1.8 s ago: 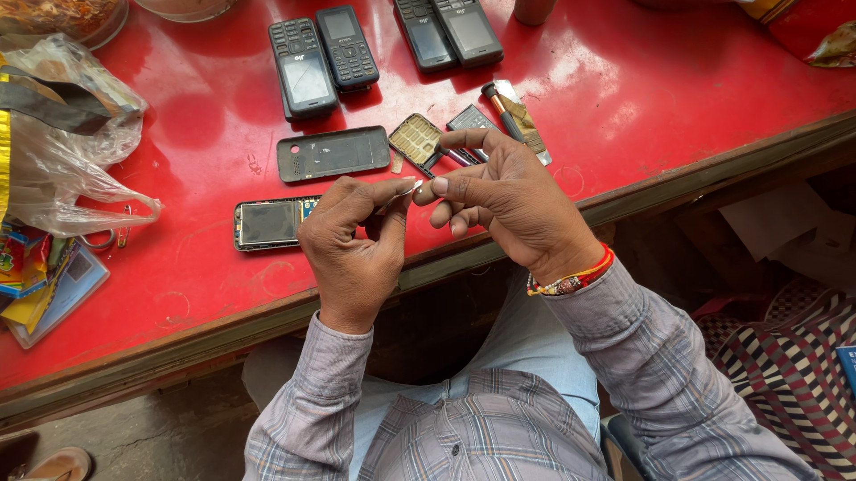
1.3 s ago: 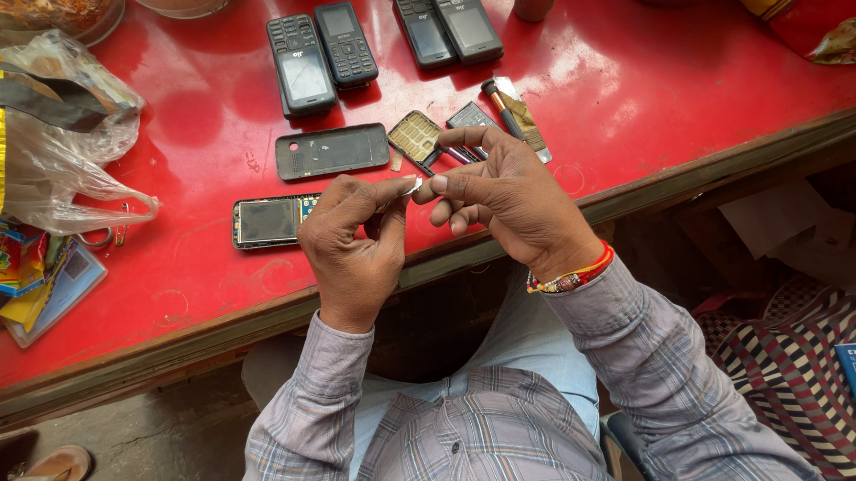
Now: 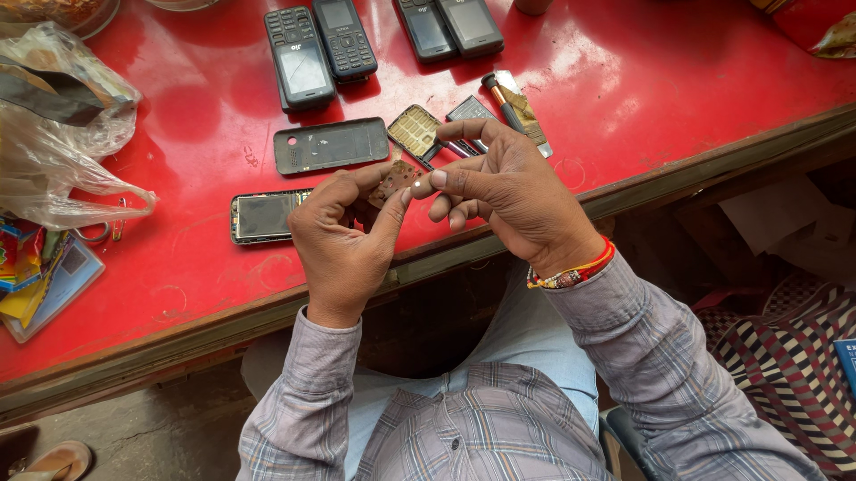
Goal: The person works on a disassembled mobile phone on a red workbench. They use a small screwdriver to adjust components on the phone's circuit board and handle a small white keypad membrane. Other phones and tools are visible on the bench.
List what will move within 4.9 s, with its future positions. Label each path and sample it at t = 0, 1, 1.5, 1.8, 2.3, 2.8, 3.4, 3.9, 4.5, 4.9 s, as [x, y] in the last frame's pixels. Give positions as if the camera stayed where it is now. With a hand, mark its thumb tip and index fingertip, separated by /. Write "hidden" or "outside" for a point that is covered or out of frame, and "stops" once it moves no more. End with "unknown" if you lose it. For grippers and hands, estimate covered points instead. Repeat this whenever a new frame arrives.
white keypad membrane: [395, 186] [415, 181] [417, 179] [418, 180] [409, 183] [405, 185] [411, 184] [422, 180] stops
left hand: [407, 192]/[392, 166] [403, 192]/[409, 172] [398, 198]/[409, 174] [399, 202]/[413, 174] [403, 214]/[422, 174] [418, 188]/[417, 166] [412, 187]/[419, 166] [414, 190]/[424, 164] [429, 197]/[431, 168] [420, 182]/[421, 167]
right hand: [442, 172]/[443, 134] [442, 173]/[447, 139] [445, 173]/[447, 137] [446, 174]/[448, 137] [456, 168]/[455, 136] [449, 170]/[448, 137] [439, 178]/[443, 146] [445, 172]/[454, 136] [452, 167]/[464, 130] [469, 170]/[467, 125]

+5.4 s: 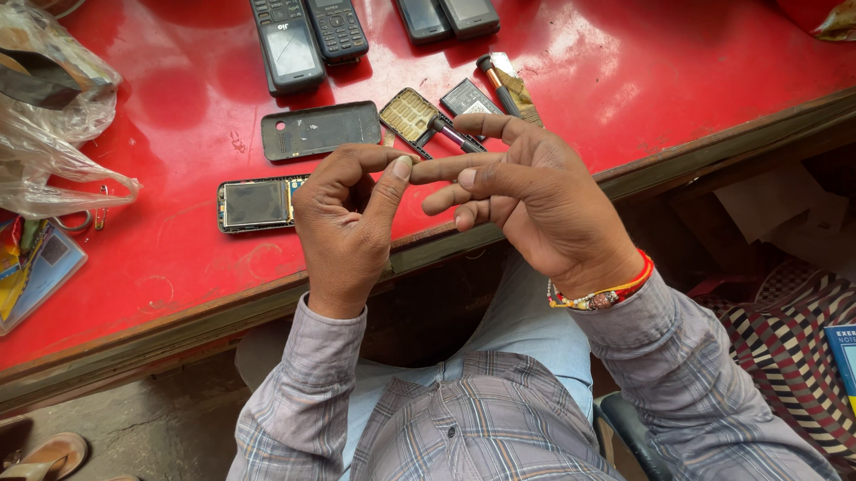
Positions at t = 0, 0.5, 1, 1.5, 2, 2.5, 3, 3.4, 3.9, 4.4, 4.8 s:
white keypad membrane: [417, 183] [418, 190] [426, 191] [431, 195] [433, 199] [427, 204] [431, 207] [435, 212] stops
left hand: [403, 163]/[404, 162] [410, 160]/[420, 159] [415, 169]/[427, 162] [418, 178]/[430, 166] [421, 184]/[433, 172] [412, 187]/[422, 174] [418, 190]/[430, 179] [421, 192]/[429, 192] [423, 200]/[428, 199] stops
right hand: [470, 174]/[464, 123] [423, 164]/[427, 148] [428, 165]/[430, 151] [432, 167]/[433, 158] [432, 165]/[433, 161] [431, 175]/[430, 168] [429, 177]/[433, 172] [436, 182]/[441, 182] [441, 187]/[443, 191] [444, 191]/[439, 190] [446, 195]/[441, 193]

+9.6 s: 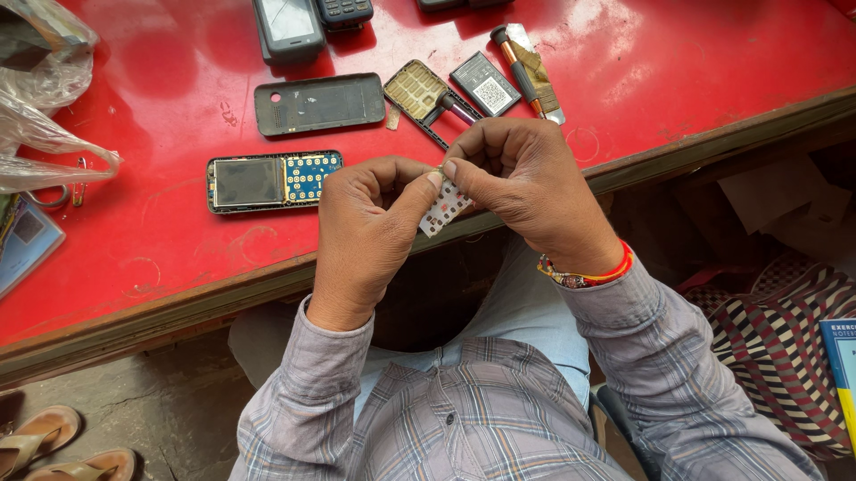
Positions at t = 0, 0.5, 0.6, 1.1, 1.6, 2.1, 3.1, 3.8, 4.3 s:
white keypad membrane: [443, 206] [438, 206] [438, 206] [437, 215] [440, 204] [440, 198] [431, 144] [442, 140] [436, 149]
left hand: [435, 177]/[442, 184] [429, 178]/[436, 182] [429, 176]/[436, 180] [436, 175]/[442, 182] [428, 174]/[435, 176] [426, 171]/[431, 176] [395, 163]/[387, 139] [269, 201]/[240, 167] [257, 225]/[216, 166]
right hand: [449, 165]/[445, 166] [444, 167]/[439, 168] [443, 169]/[437, 169] [439, 174]/[445, 169] [441, 163]/[439, 160] [447, 159]/[439, 159] [446, 119]/[450, 108] [459, 115]/[470, 94] [448, 124]/[463, 123]

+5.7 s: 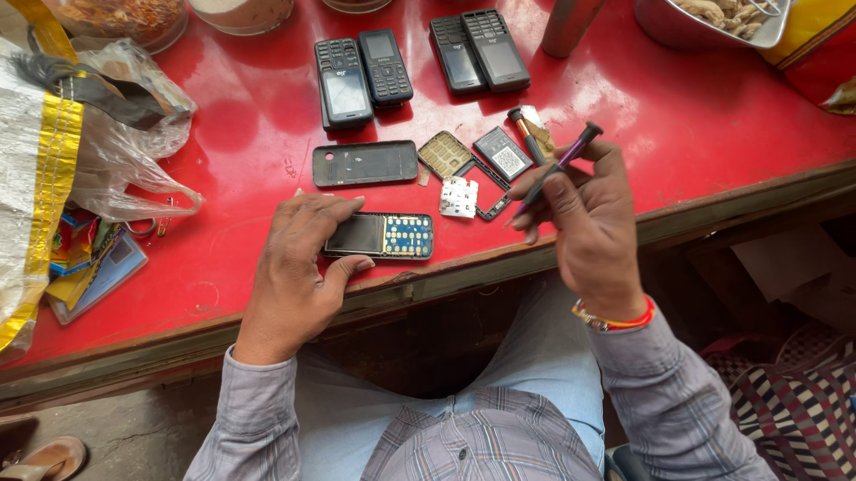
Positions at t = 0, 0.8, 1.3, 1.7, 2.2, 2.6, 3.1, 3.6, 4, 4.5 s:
purple and black screwdriver: [556, 168] [462, 159] [464, 160] [471, 160] [475, 162] [478, 163] [481, 165] stops
opened phone with blue circuit board: [377, 235] [383, 222] [384, 222] [387, 224] [389, 224] stops
left hand: [364, 260]/[355, 205] [363, 245]/[362, 190] [365, 246]/[366, 192] [367, 246]/[368, 194] [368, 248]/[368, 194] [370, 247]/[370, 192] stops
right hand: [558, 177]/[563, 150] [451, 191]/[474, 138] [455, 189]/[467, 156] [459, 189]/[473, 159] [462, 189]/[476, 162] [466, 189]/[481, 159] stops

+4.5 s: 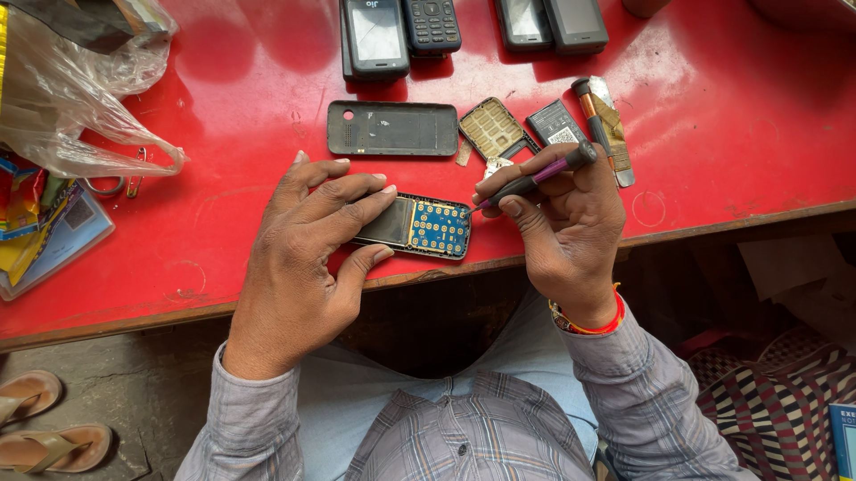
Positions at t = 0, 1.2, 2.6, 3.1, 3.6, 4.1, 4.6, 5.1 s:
purple and black screwdriver: [538, 178] [534, 192] [531, 209] stops
right hand: [505, 194]/[531, 163] [500, 214]/[528, 181] [499, 231]/[523, 196] stops

